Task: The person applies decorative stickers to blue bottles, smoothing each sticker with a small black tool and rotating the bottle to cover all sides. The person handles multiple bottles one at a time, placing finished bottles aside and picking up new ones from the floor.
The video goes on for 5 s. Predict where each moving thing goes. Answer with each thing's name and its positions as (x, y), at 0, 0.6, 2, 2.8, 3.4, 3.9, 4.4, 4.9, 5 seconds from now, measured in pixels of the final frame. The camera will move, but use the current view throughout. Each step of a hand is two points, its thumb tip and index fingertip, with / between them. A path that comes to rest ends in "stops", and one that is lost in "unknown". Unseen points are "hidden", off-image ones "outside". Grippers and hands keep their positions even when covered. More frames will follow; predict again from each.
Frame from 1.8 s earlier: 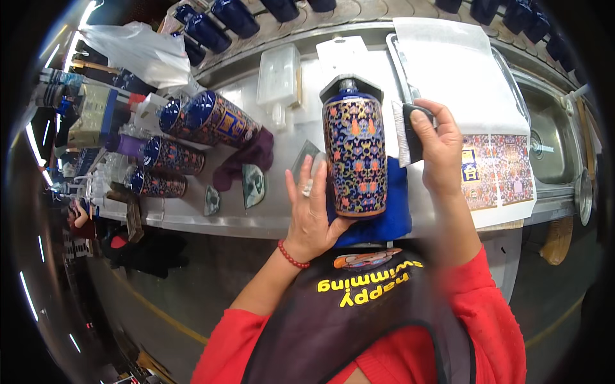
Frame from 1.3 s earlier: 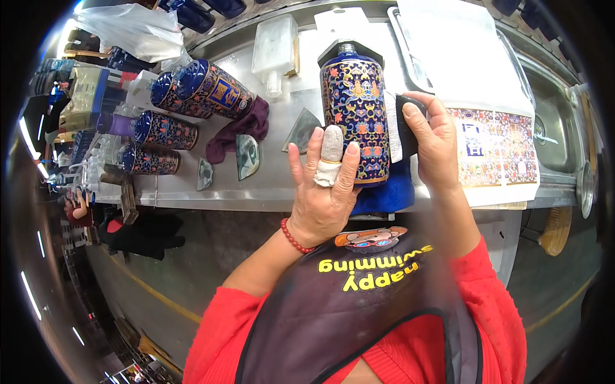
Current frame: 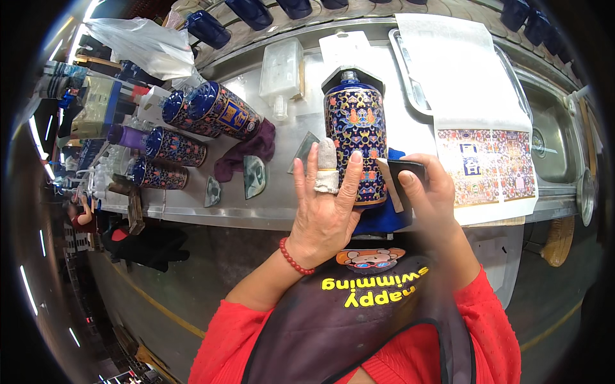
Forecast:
blue bottle with ornate floral decal: (356, 140) (356, 141) (355, 149) (332, 179) (329, 190) (329, 188) (329, 187) (334, 186) (337, 182)
black squeegee with pale edge: (400, 182) (417, 167) hidden hidden hidden hidden hidden (405, 157) (404, 151)
left hand: (357, 207)/(361, 153) (353, 205)/(372, 158) (333, 67)/(359, 88) (298, 138)/(296, 130) (302, 147)/(298, 134) (306, 140)/(304, 129) (308, 137)/(305, 125) (306, 142)/(300, 128) (311, 134)/(305, 122)
right hand: (399, 174)/(400, 161) (413, 172)/(411, 149) (378, 208)/(388, 170) (387, 214)/(388, 175) (362, 205)/(331, 182) (361, 200)/(326, 186) (359, 189)/(334, 170) (395, 169)/(397, 138) (397, 162)/(397, 138)

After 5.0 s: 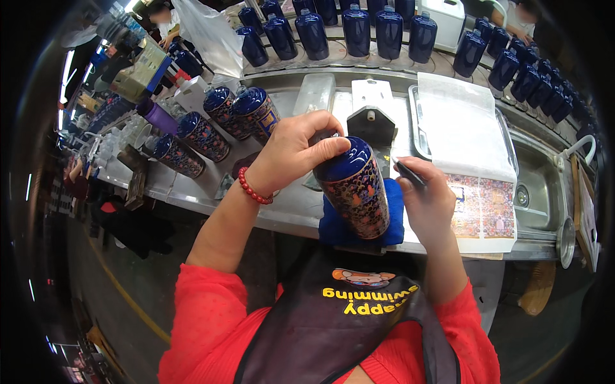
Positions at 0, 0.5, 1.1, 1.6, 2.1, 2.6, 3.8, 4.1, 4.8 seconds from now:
black squeegee with pale edge: (407, 173) (393, 175) (407, 206) (398, 190) (378, 166) (391, 152) (379, 161) (378, 159) (392, 169)
left hand: (344, 146)/(339, 138) (352, 131)/(343, 129) (335, 128)/(333, 127) (323, 134)/(316, 139) (332, 145)/(321, 143) (335, 135)/(320, 137) (339, 133)/(325, 135) (345, 129)/(325, 134) (341, 178)/(337, 115)
right hand: (400, 182)/(404, 161) (389, 184)/(392, 165) (413, 193)/(415, 180) (394, 189)/(395, 178) (369, 162)/(370, 155) (384, 137)/(390, 131) (374, 142)/(374, 136) (374, 143)/(378, 136) (387, 158)/(388, 154)

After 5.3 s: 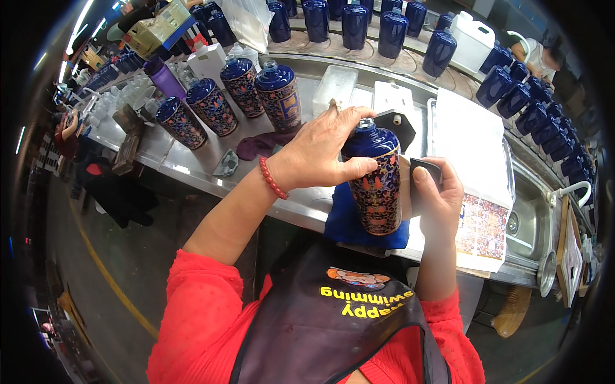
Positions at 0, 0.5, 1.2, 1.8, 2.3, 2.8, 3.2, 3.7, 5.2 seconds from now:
black squeegee with pale edge: (417, 180) hidden hidden (369, 180) (374, 166) (383, 134) (390, 165) (393, 146) hidden
left hand: (370, 167)/(374, 111) (365, 167)/(373, 111) (359, 163)/(371, 109) (370, 135)/(366, 125) (371, 126)/(371, 122) (373, 121)/(376, 120) (381, 114)/(387, 117) stops
right hand: (417, 169)/(417, 164) (409, 178)/(412, 151) (389, 193)/(372, 161) (377, 205)/(371, 191) (381, 193)/(372, 182) (397, 140)/(389, 133) (403, 174)/(394, 162) (396, 164)/(388, 154) (419, 160)/(404, 137)

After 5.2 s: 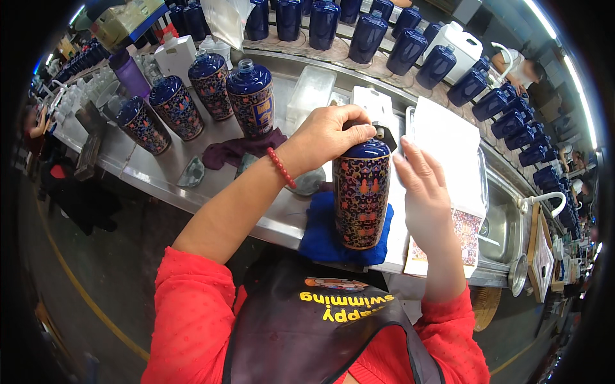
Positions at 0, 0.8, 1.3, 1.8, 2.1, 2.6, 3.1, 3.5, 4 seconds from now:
left hand: (372, 131)/(368, 130) (371, 132)/(368, 132) (372, 132)/(368, 131) (358, 121)/(363, 125) (374, 135)/(369, 142) (373, 133)/(370, 142) (357, 123)/(357, 120) (382, 200)/(377, 137) (387, 199)/(398, 156)
right hand: (404, 180)/(392, 157) (398, 186)/(373, 164) (394, 187)/(384, 157) (363, 241)/(387, 204) (362, 247)/(389, 215) (361, 247)/(387, 215) (361, 237)/(389, 204) stops

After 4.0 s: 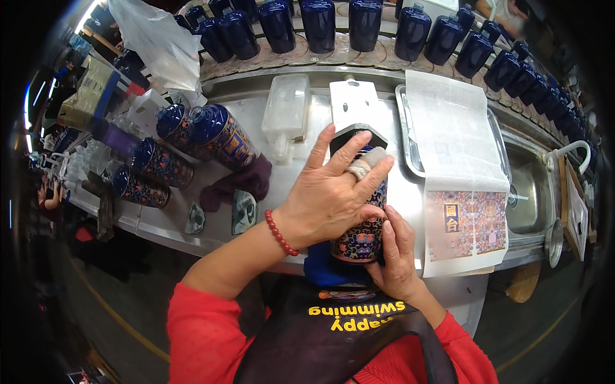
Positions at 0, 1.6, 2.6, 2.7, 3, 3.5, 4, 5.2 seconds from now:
blue bottle with ornate floral decal: (361, 204) (405, 264) (376, 226) (375, 224) (376, 221) (419, 255) (421, 321) outside
left hand: (383, 213)/(386, 160) (317, 136)/(336, 142) (358, 253)/(327, 187) (358, 255)/(326, 187) (358, 254)/(324, 187) (339, 120)/(356, 137) (316, 166)/(329, 163) (223, 357)/(220, 360)
right hand: (365, 252)/(384, 218) (358, 250)/(393, 209) (365, 269)/(364, 252) (366, 269)/(365, 252) (366, 267)/(364, 247) (363, 253)/(390, 213) (365, 262)/(387, 234) (242, 233)/(215, 228)

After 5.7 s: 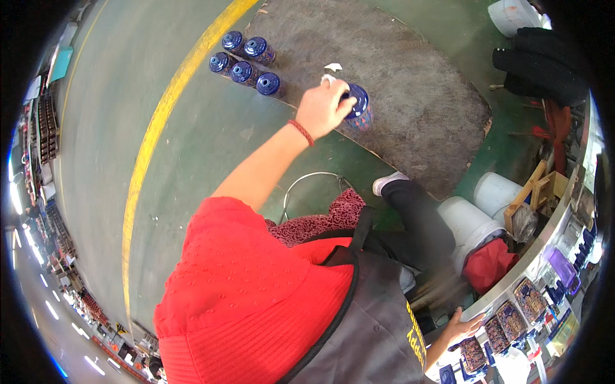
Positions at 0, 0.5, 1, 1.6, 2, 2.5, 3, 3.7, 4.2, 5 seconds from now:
blue bottle with ornate floral decal: (357, 107) (297, 53) (288, 59) (432, 177) hidden hidden hidden hidden hidden hidden
plain glossy blue bottle: hidden hidden hidden hidden hidden outside outside (405, 377) (405, 377) outside
left hand: (354, 101)/(346, 91) (299, 51)/(289, 46) (288, 60)/(277, 55) (488, 260)/(502, 252) (472, 371)/(474, 372) (436, 335)/(442, 339) (439, 348)/(446, 354) outside/(410, 382) outside/(417, 377) outside
right hand: (462, 307)/(485, 314) (462, 312)/(484, 319) (461, 313)/(483, 321) (455, 306)/(471, 308) outside outside outside outside/(409, 380) outside (343, 376)/(354, 375)

